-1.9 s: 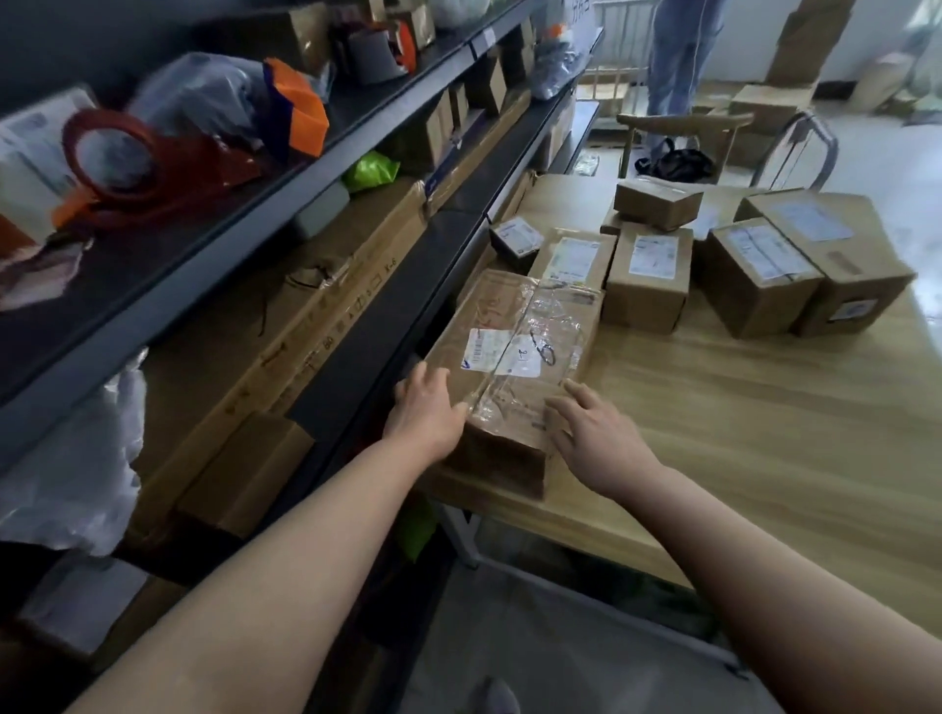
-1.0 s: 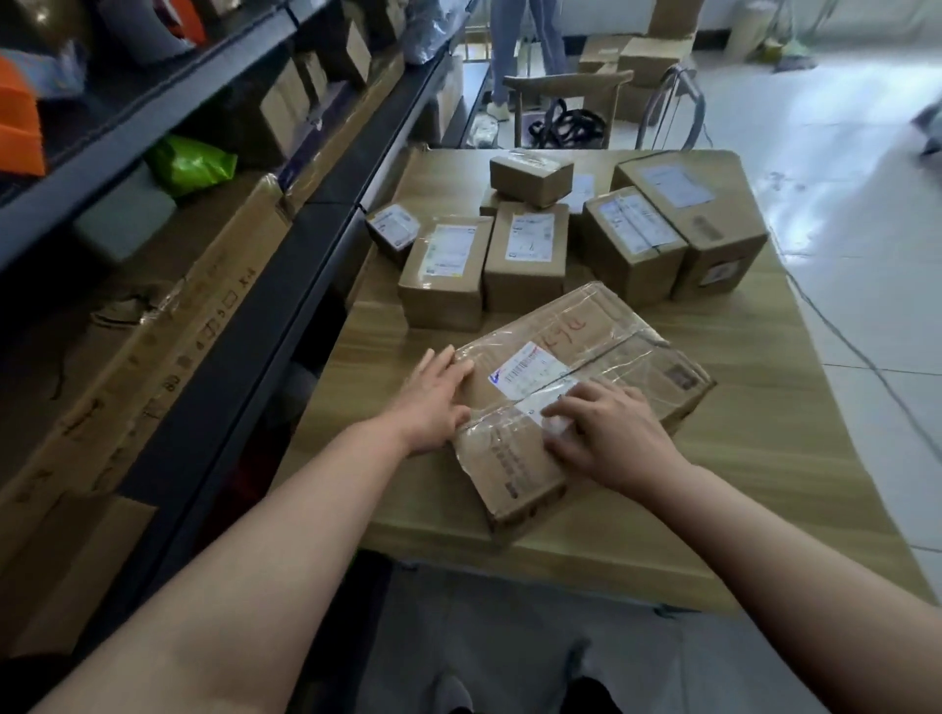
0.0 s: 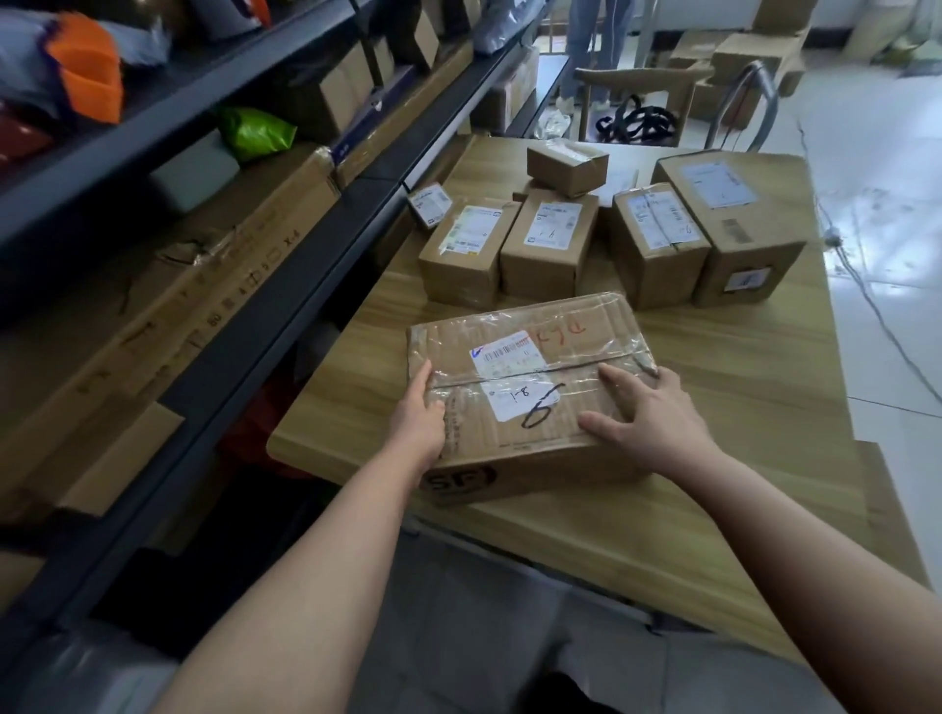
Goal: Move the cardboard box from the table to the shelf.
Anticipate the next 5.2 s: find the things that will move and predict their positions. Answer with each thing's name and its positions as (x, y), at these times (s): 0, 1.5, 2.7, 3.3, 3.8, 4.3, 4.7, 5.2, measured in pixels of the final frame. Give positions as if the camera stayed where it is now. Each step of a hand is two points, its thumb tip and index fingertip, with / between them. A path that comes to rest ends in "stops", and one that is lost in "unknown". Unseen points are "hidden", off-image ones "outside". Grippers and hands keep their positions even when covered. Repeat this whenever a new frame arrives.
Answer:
large taped SF cardboard box: (530, 395) outside hidden hidden hidden hidden hidden hidden
right hand: (578, 417)/(603, 366) outside unknown

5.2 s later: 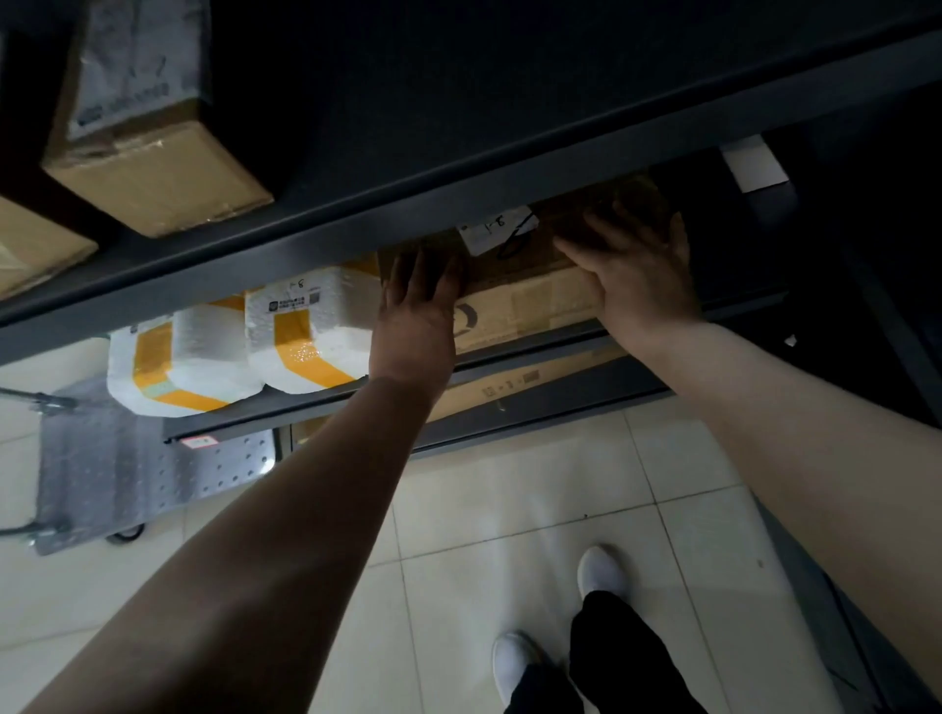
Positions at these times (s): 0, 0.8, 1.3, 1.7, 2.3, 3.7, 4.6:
left hand: (441, 320)/(448, 245) (504, 524)/(536, 429) outside unknown
right hand: (590, 263)/(556, 229) (682, 536)/(669, 461) unknown

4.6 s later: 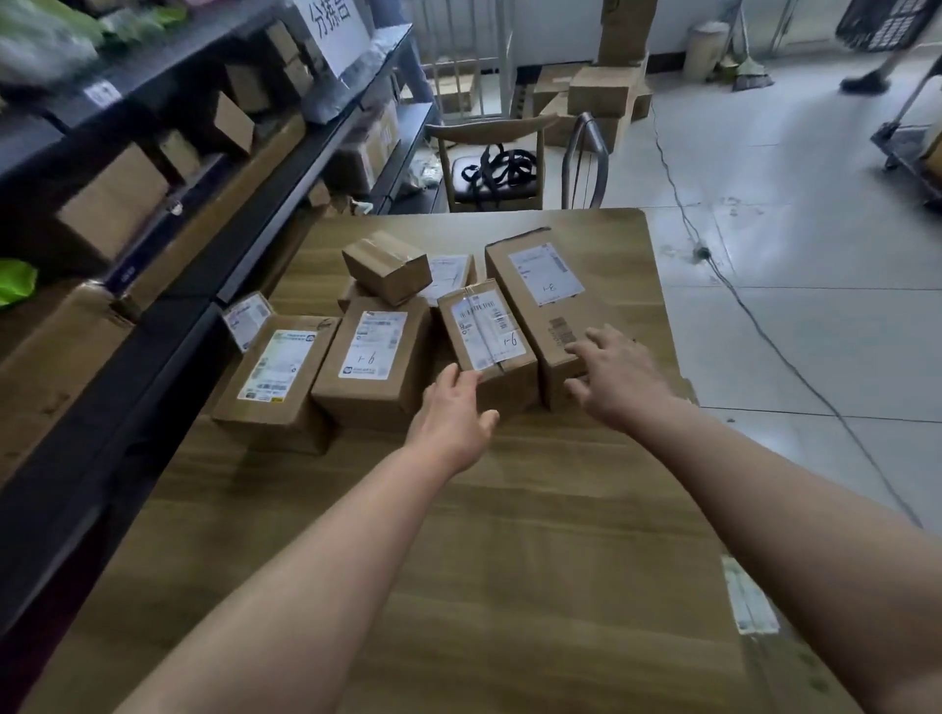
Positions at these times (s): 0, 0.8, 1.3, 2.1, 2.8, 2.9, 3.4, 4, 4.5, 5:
long cardboard box marked 1-8: (556, 306) (589, 362) (605, 477) (619, 520) (624, 558) (616, 574) outside hidden hidden hidden
left hand: (494, 406)/(475, 364) (516, 401)/(501, 350) (560, 480)/(551, 427) (586, 582)/(568, 493) (593, 653)/(559, 565) (587, 672)/(553, 583) outside unknown
right hand: (564, 378)/(568, 340) (582, 448)/(595, 382) (591, 628)/(616, 526) (653, 606)/(676, 504) (673, 598)/(667, 501) (666, 620)/(657, 515) outside unknown

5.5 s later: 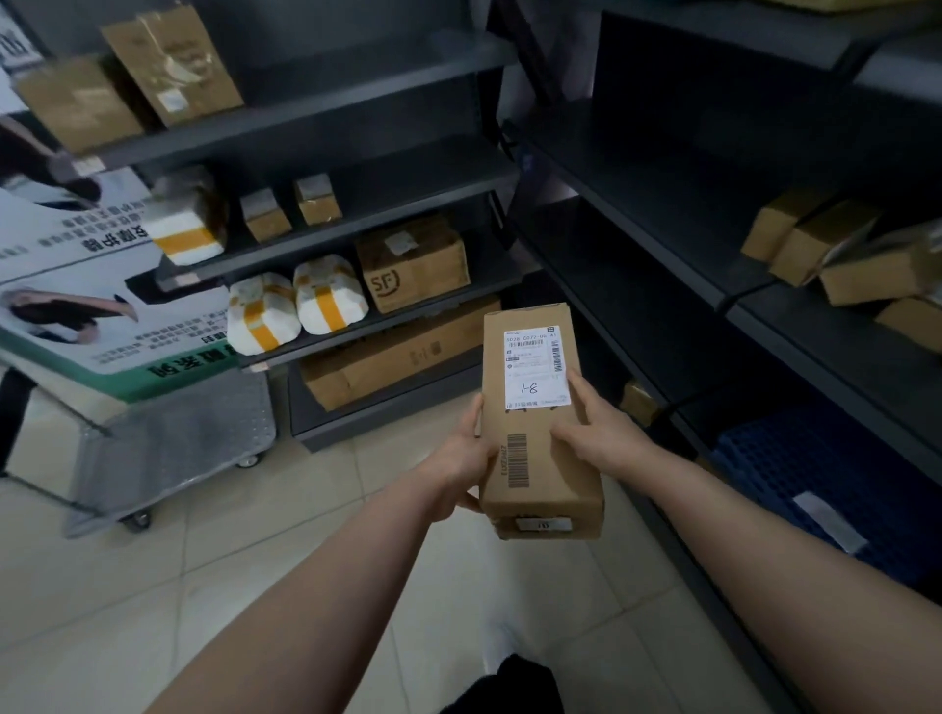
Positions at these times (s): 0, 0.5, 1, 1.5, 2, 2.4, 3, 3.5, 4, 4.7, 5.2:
long cardboard box marked 1-8: (539, 420) (494, 312) (513, 257) (493, 255) (490, 249) (487, 246) (483, 247) (483, 247) (483, 247) hidden hidden
left hand: (510, 431)/(490, 382) (471, 303)/(459, 277) (498, 251)/(489, 234) (496, 261)/(485, 251) (482, 271)/(482, 246) (474, 251)/(474, 245) (464, 283)/(467, 274) (453, 273)/(457, 265) (444, 302)/(456, 302) (656, 624)/(695, 620) outside
right hand: (549, 420)/(565, 356) (499, 299)/(510, 267) (518, 250)/(513, 227) (506, 255)/(498, 243) (508, 256)/(493, 243) (499, 247)/(484, 231) (501, 260)/(487, 242) (497, 273)/(488, 266) (487, 319)/(486, 306) outside unknown

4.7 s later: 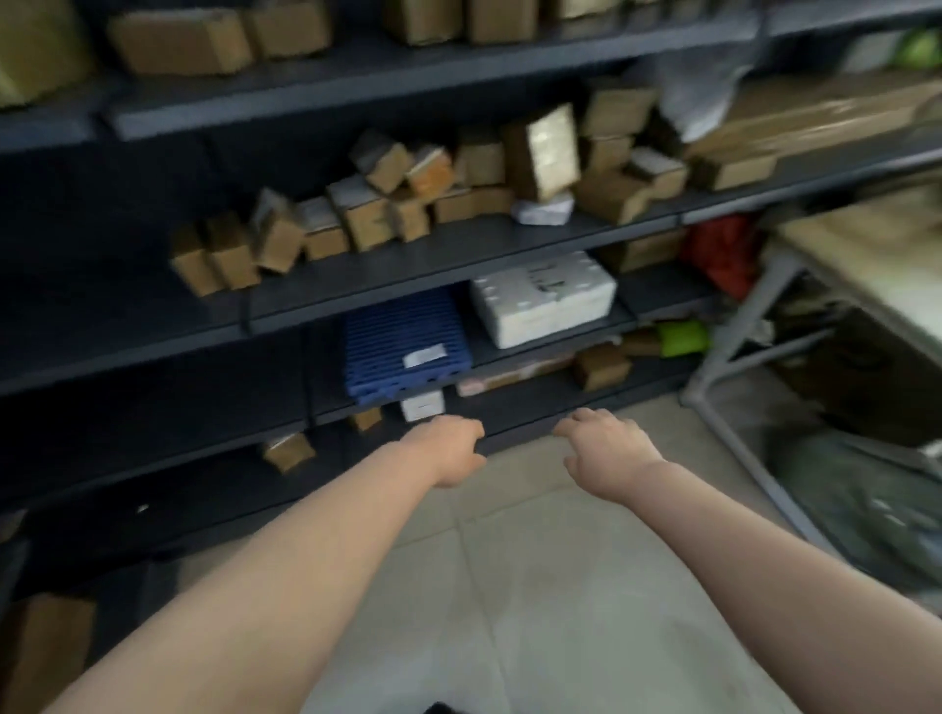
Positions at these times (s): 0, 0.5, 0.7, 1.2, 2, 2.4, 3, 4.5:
left hand: (482, 455)/(480, 432) (810, 402)/(803, 374) (881, 365)/(877, 341) outside outside outside outside outside
right hand: (570, 451)/(554, 427) (911, 432)/(894, 415) outside outside outside outside outside outside

